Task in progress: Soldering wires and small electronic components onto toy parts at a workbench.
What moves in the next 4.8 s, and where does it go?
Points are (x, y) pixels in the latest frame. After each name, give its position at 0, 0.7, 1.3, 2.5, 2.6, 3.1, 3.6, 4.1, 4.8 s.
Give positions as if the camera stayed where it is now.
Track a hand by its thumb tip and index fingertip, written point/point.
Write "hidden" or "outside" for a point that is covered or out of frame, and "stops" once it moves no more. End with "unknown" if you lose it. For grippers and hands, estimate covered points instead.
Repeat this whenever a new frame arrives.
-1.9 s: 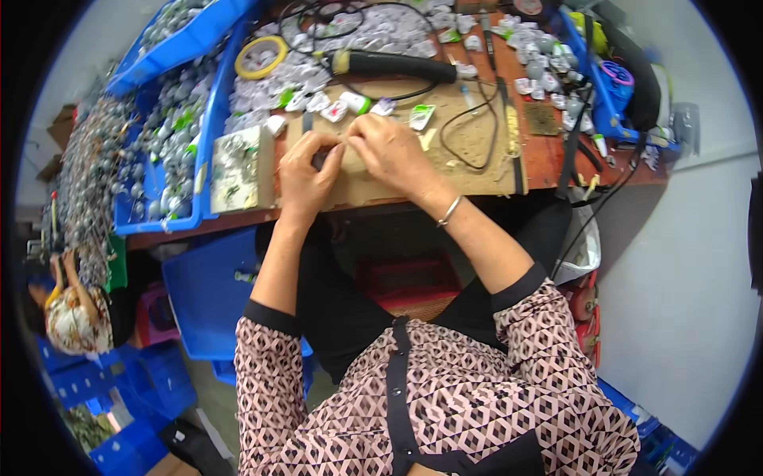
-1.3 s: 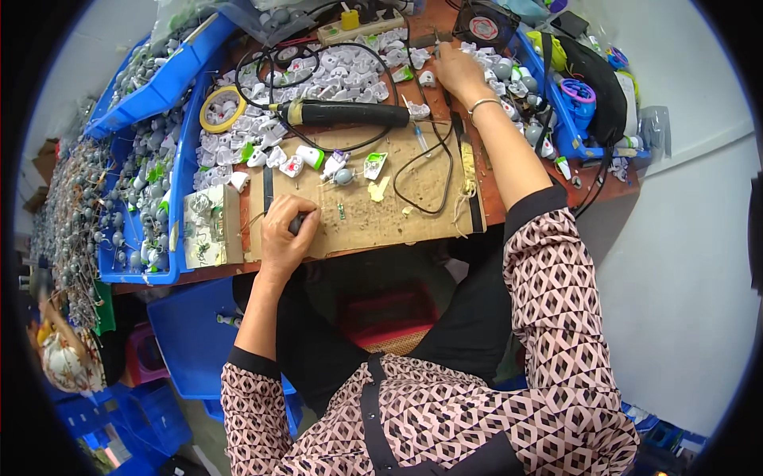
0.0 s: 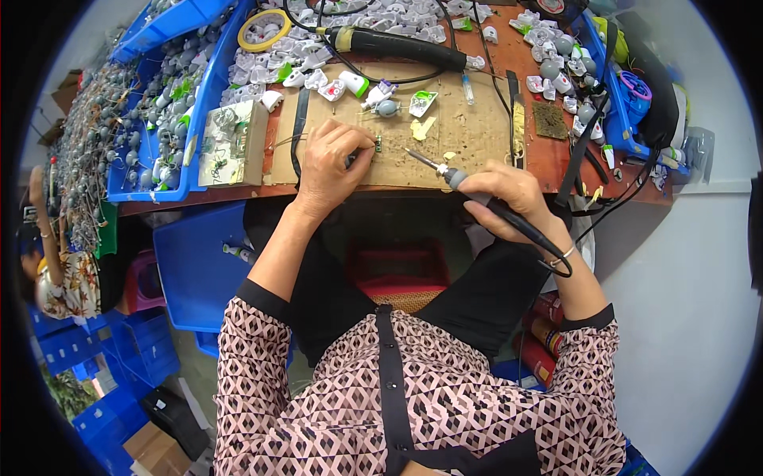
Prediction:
gray and black soldering iron: (464, 184) (450, 190) (440, 164) (416, 135) (448, 144) (464, 199) (439, 207) stops
gray toy part with thin wires: (351, 158) (352, 160) (333, 160) (343, 168) (345, 166) (347, 160) stops
right hand: (471, 204)/(465, 187) (448, 209)/(437, 197) (421, 195)/(411, 185) (390, 165)/(394, 157) (403, 178)/(417, 164) (440, 232)/(448, 201) (433, 226)/(431, 215) stops

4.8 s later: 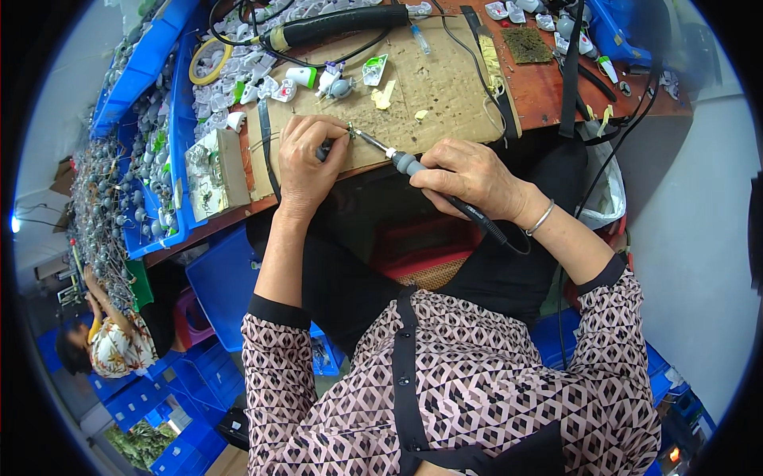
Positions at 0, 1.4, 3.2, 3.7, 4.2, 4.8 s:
gray and black soldering iron: (416, 170) (419, 161) (424, 154) stops
right hand: (434, 188)/(415, 181) (436, 179)/(419, 172) (440, 174)/(425, 164) (435, 176)/(420, 165) (434, 176)/(421, 164) (439, 175)/(427, 163)

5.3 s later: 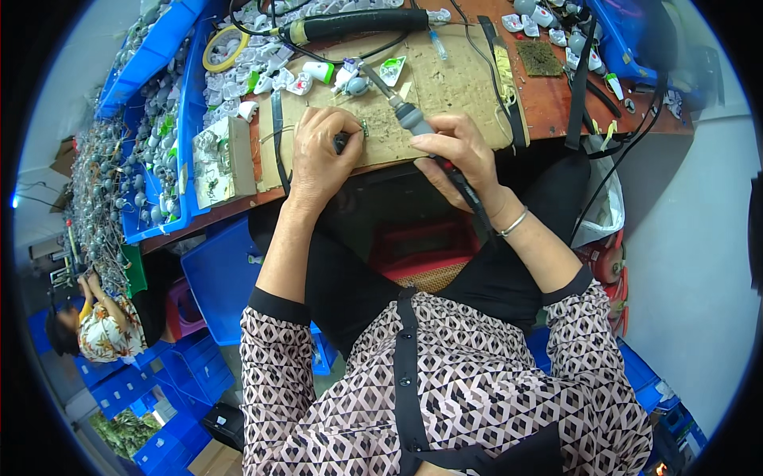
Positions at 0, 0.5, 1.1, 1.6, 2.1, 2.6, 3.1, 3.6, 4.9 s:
gray and black soldering iron: (420, 127) (403, 101) (390, 90) (386, 91) (383, 89) (383, 89) (388, 85) (387, 86) (395, 92)
right hand: (416, 160)/(414, 139) (393, 135)/(384, 125) (380, 129)/(377, 119) (376, 129)/(373, 119) (370, 128)/(370, 118) (373, 129)/(370, 119) (371, 127)/(369, 113) (372, 127)/(370, 113) (383, 132)/(382, 120)

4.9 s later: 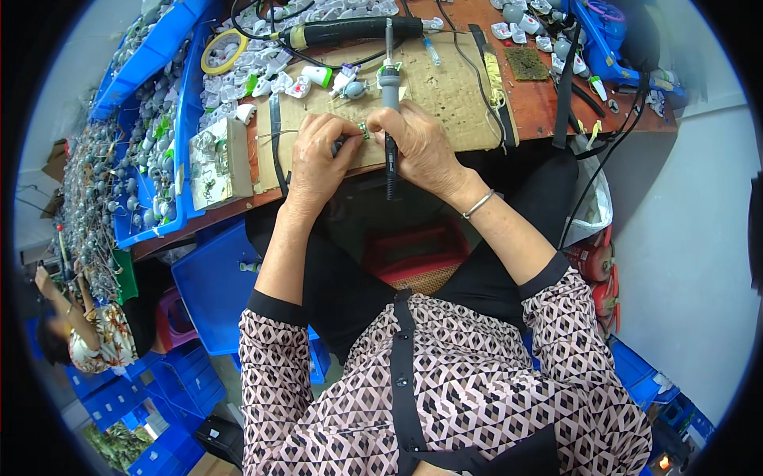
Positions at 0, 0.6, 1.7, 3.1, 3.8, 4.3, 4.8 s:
gray and black soldering iron: (390, 96) (394, 123) (445, 168) (394, 149) (433, 177) (425, 177) (426, 175)
right hand: (378, 135)/(377, 123) (392, 154)/(387, 150) (436, 216)/(431, 180) (389, 184)/(385, 176) (445, 203)/(430, 186) (438, 197)/(424, 185) (441, 193)/(422, 182)

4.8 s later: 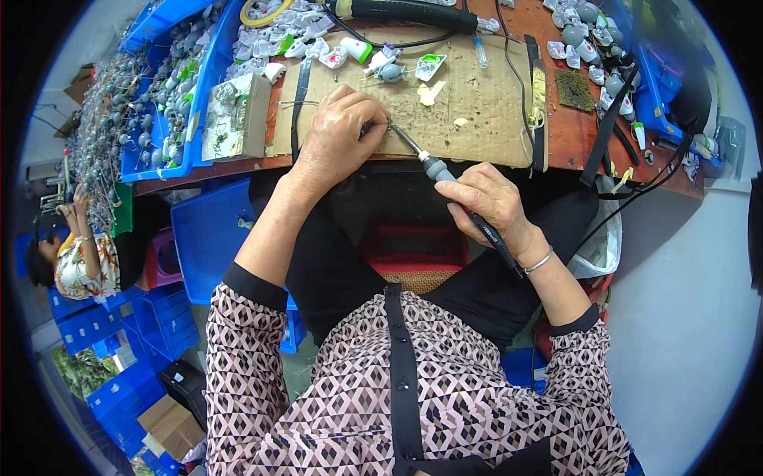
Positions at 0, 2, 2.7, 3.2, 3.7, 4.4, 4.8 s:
gray and black soldering iron: (445, 177) (448, 177) (447, 176) (448, 177) (449, 177) (462, 165) (438, 144)
right hand: (455, 199)/(439, 184) (459, 200)/(445, 181) (456, 199)/(445, 180) (459, 200)/(446, 180) (460, 201)/(447, 181) (466, 194)/(458, 173) (432, 182)/(435, 154)

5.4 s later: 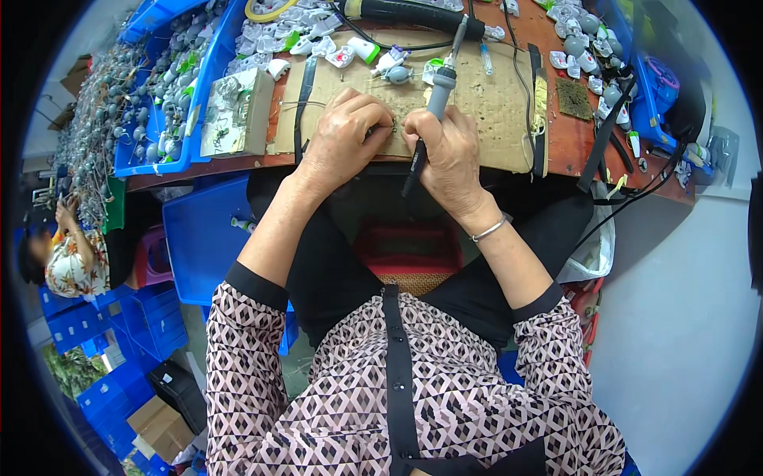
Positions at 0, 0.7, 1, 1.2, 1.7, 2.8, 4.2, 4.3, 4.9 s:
gray and black soldering iron: (439, 98) (431, 98) (438, 98) (432, 93) (431, 92) (461, 188) (439, 201) stops
right hand: (412, 134)/(412, 128) (405, 136)/(408, 129) (402, 137)/(408, 127) (401, 136)/(407, 122) (402, 135)/(405, 122) (439, 231)/(442, 197) (444, 226)/(434, 207) stops

